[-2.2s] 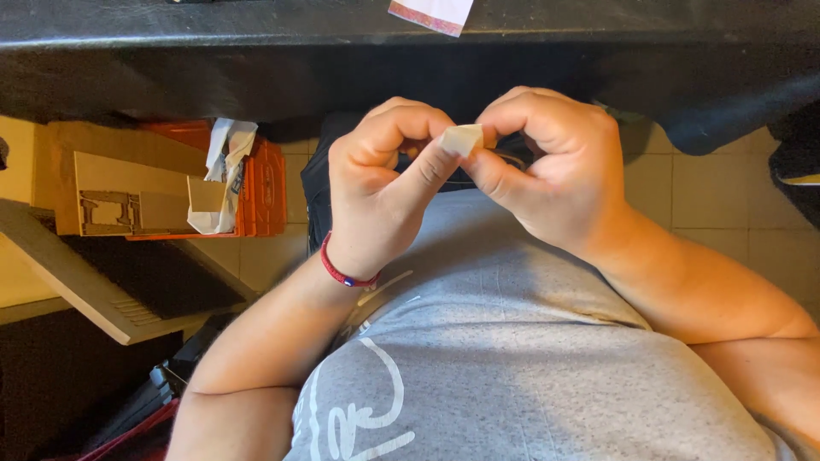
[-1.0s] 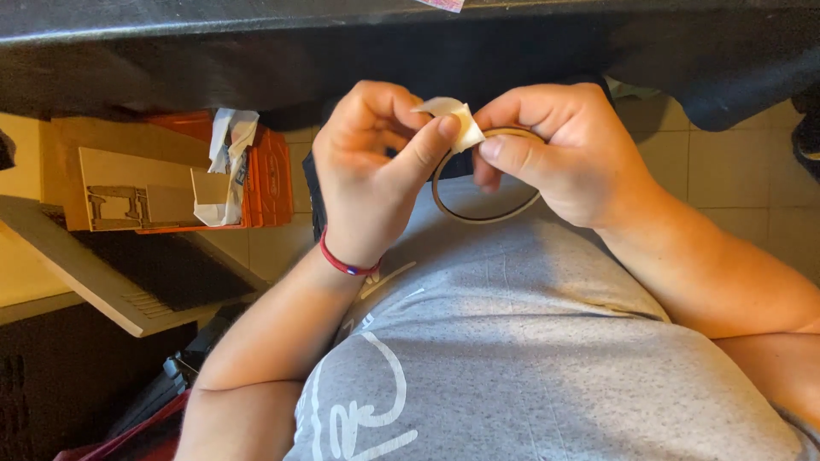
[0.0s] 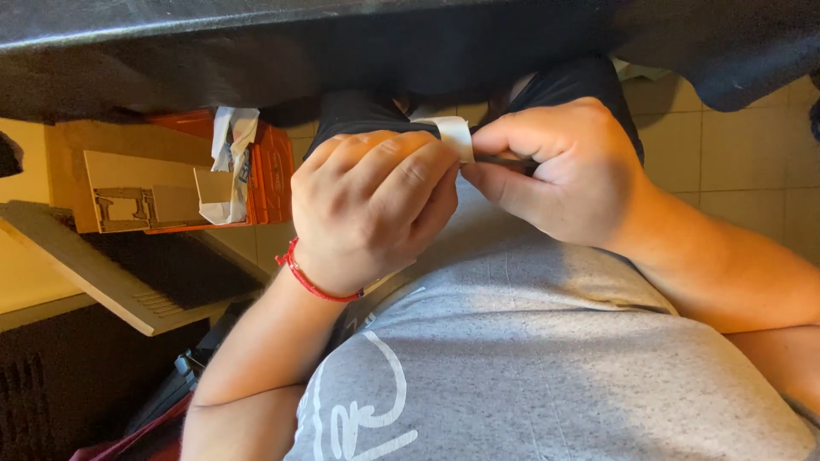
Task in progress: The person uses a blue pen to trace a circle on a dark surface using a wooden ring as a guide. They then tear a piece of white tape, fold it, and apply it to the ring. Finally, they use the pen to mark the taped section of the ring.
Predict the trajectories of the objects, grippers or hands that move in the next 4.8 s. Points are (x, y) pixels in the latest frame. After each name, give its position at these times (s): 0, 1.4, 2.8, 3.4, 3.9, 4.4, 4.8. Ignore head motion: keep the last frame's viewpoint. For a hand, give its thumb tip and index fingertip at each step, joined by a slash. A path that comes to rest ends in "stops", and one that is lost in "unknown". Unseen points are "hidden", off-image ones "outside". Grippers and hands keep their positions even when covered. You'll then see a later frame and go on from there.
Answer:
thin wooden ring: (489, 161) (494, 179) (491, 184) (504, 169) (507, 173) stops
piece of white masking tape: (452, 134) (457, 138) (462, 142) (469, 160) (467, 171) (472, 164) (467, 168)
left hand: (446, 153)/(445, 149) (432, 132)/(432, 128) (458, 167)/(455, 143) (436, 153)/(438, 148) (467, 168)/(469, 167) (472, 165)/(467, 170) (470, 170)/(459, 169)
right hand: (460, 166)/(478, 172) (474, 173)/(504, 191) (469, 177)/(492, 192) (473, 175)/(491, 183) (475, 174)/(487, 179) (493, 177)/(497, 182) (486, 179)/(495, 183)

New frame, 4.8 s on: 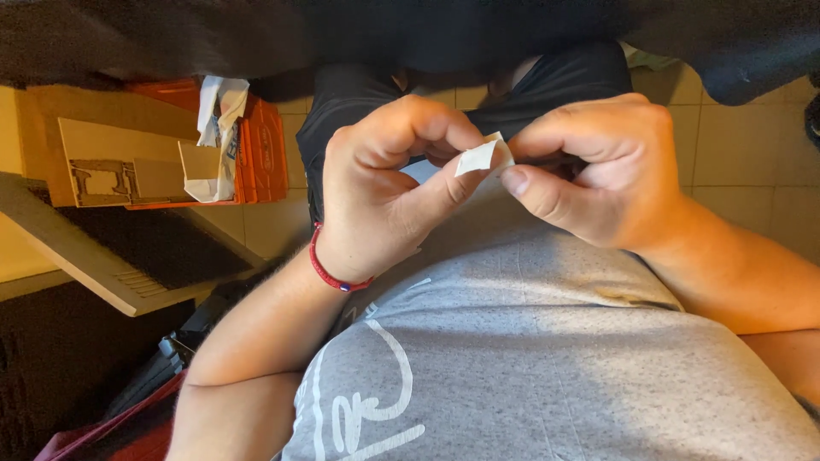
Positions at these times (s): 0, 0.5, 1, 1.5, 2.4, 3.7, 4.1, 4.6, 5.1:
thin wooden ring: (528, 164) (528, 168) (523, 179) (546, 162) hidden (558, 134) (578, 128) (555, 137) (526, 173)
piece of white masking tape: (484, 155) (486, 163) (488, 154) (493, 176) (489, 129) (487, 183) (508, 221) (492, 239) (497, 249)
left hand: (491, 158)/(478, 156) (488, 162)/(477, 158) (489, 169)/(463, 137) (489, 173)/(470, 149) (496, 149)/(488, 178) (496, 203)/(482, 136) (476, 226)/(478, 246) (494, 221)/(506, 170) (492, 209)/(514, 216)
right hand: (503, 168)/(510, 173) (501, 175)/(507, 164) (509, 164)/(513, 169) (516, 159)/(525, 165) (522, 152)/(526, 159) (524, 196)/(519, 173) (563, 188)/(537, 214) (539, 211)/(522, 224) (542, 227)/(520, 211)

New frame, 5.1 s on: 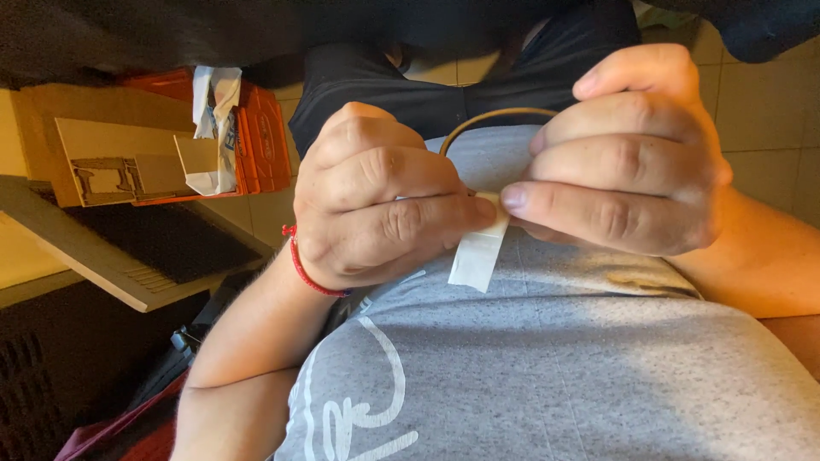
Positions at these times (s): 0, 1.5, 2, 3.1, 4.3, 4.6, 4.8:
thin wooden ring: (510, 156) (509, 176) (509, 172) hidden (509, 136) (501, 140) (501, 136)
piece of white masking tape: (480, 243) (484, 198) (476, 165) (487, 158) (500, 214) (495, 219) (494, 215)
left hand: (470, 200)/(497, 206) (474, 193)/(492, 183) (481, 178)/(488, 177) (485, 181)/(485, 170) (473, 208)/(484, 167) (488, 190)/(489, 195) (482, 197)/(495, 184)
right hand: (531, 216)/(508, 198) (504, 187)/(510, 174) (505, 174)/(503, 172) (500, 166)/(506, 172) (543, 210)/(518, 204) (520, 214)/(508, 212) (517, 203)/(508, 211)

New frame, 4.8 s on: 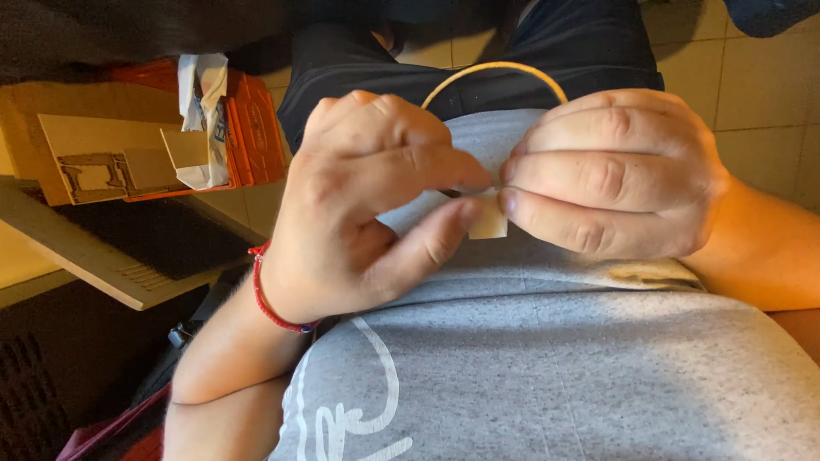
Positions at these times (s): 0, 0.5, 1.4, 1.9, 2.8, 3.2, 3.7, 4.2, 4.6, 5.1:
thin wooden ring: (495, 129) (490, 116) (494, 105) (494, 109) (500, 124) (506, 150) (493, 24) outside outside outside
piece of white masking tape: (488, 215) (487, 197) (482, 190) (489, 189) (511, 194) (503, 111) (494, 5) outside outside outside
left hand: (474, 198)/(489, 181) (471, 186)/(475, 201) (493, 189)/(496, 146) (477, 181)/(497, 142) (506, 206)/(514, 166) (502, 146)/(498, 143) outside outside outside outside
right hand: (513, 201)/(503, 209) (507, 191)/(493, 182) (513, 184)/(501, 181) (514, 183)/(503, 177) (515, 166)/(521, 165) (488, 166)/(518, 138) (516, 35)/(538, 35) outside outside outside

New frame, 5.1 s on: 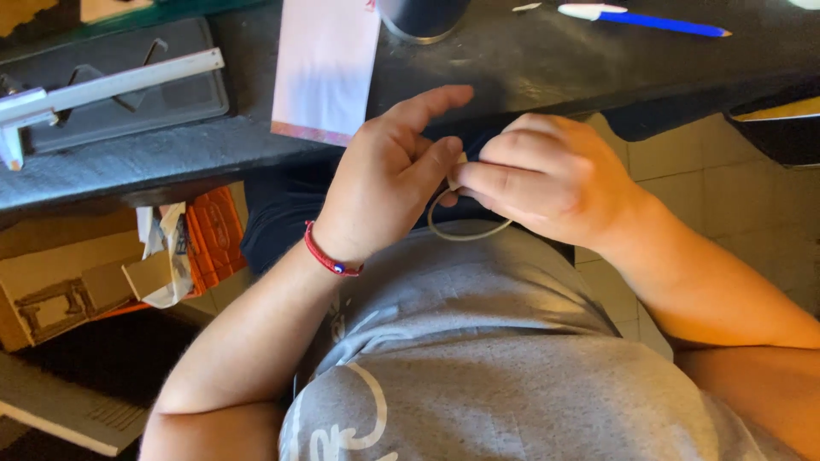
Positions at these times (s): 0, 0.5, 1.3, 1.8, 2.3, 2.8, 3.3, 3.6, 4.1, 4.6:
thin wooden ring: (471, 209) (531, 126) (534, 118) (534, 112) (529, 109) (525, 114) stops
piece of white masking tape: (457, 172) (529, 67) (523, 55) (525, 58) (519, 51) (510, 57) stops
blue pen with white cap: (644, 20) (644, 20) (644, 20) (646, 21) outside outside outside stops
left hand: (457, 141)/(473, 95) (503, 89)/(515, 57) (531, 114)/(528, 52) (538, 125)/(525, 45) (540, 135)/(523, 59) (537, 132)/(518, 58) stops
right hand: (467, 176)/(460, 169) (534, 80)/(549, 90) (545, 69)/(544, 71) (656, 22)/outside (618, 29)/(643, 7) (515, 38)/(544, 44) stops

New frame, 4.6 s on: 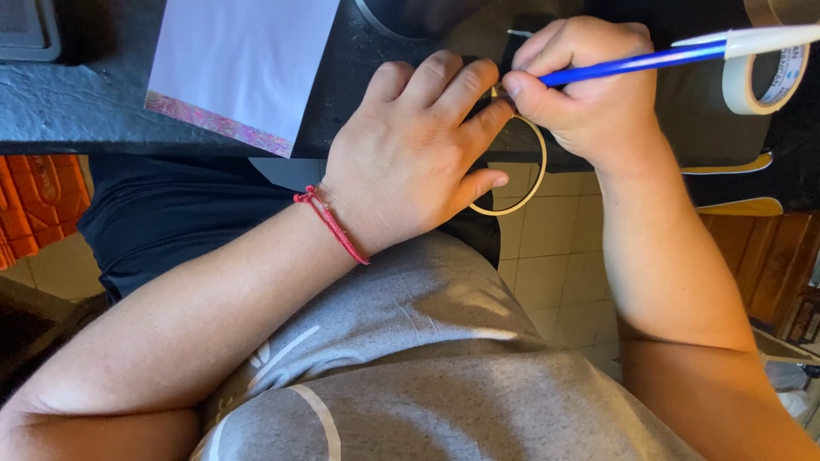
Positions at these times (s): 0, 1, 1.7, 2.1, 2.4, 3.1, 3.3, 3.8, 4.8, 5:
blue pen with white cap: (666, 58) (666, 59) (666, 62) (666, 65) (671, 61) (674, 64) (673, 66) (685, 53) (665, 84) (665, 81)
right hand: (501, 69)/(531, 86) (502, 69)/(529, 87) (504, 73)/(532, 90) (504, 69)/(533, 89) (508, 68)/(536, 91) (513, 68)/(539, 90) (512, 67)/(539, 89) (518, 60)/(547, 80) (524, 66)/(550, 88) (524, 67)/(552, 89)

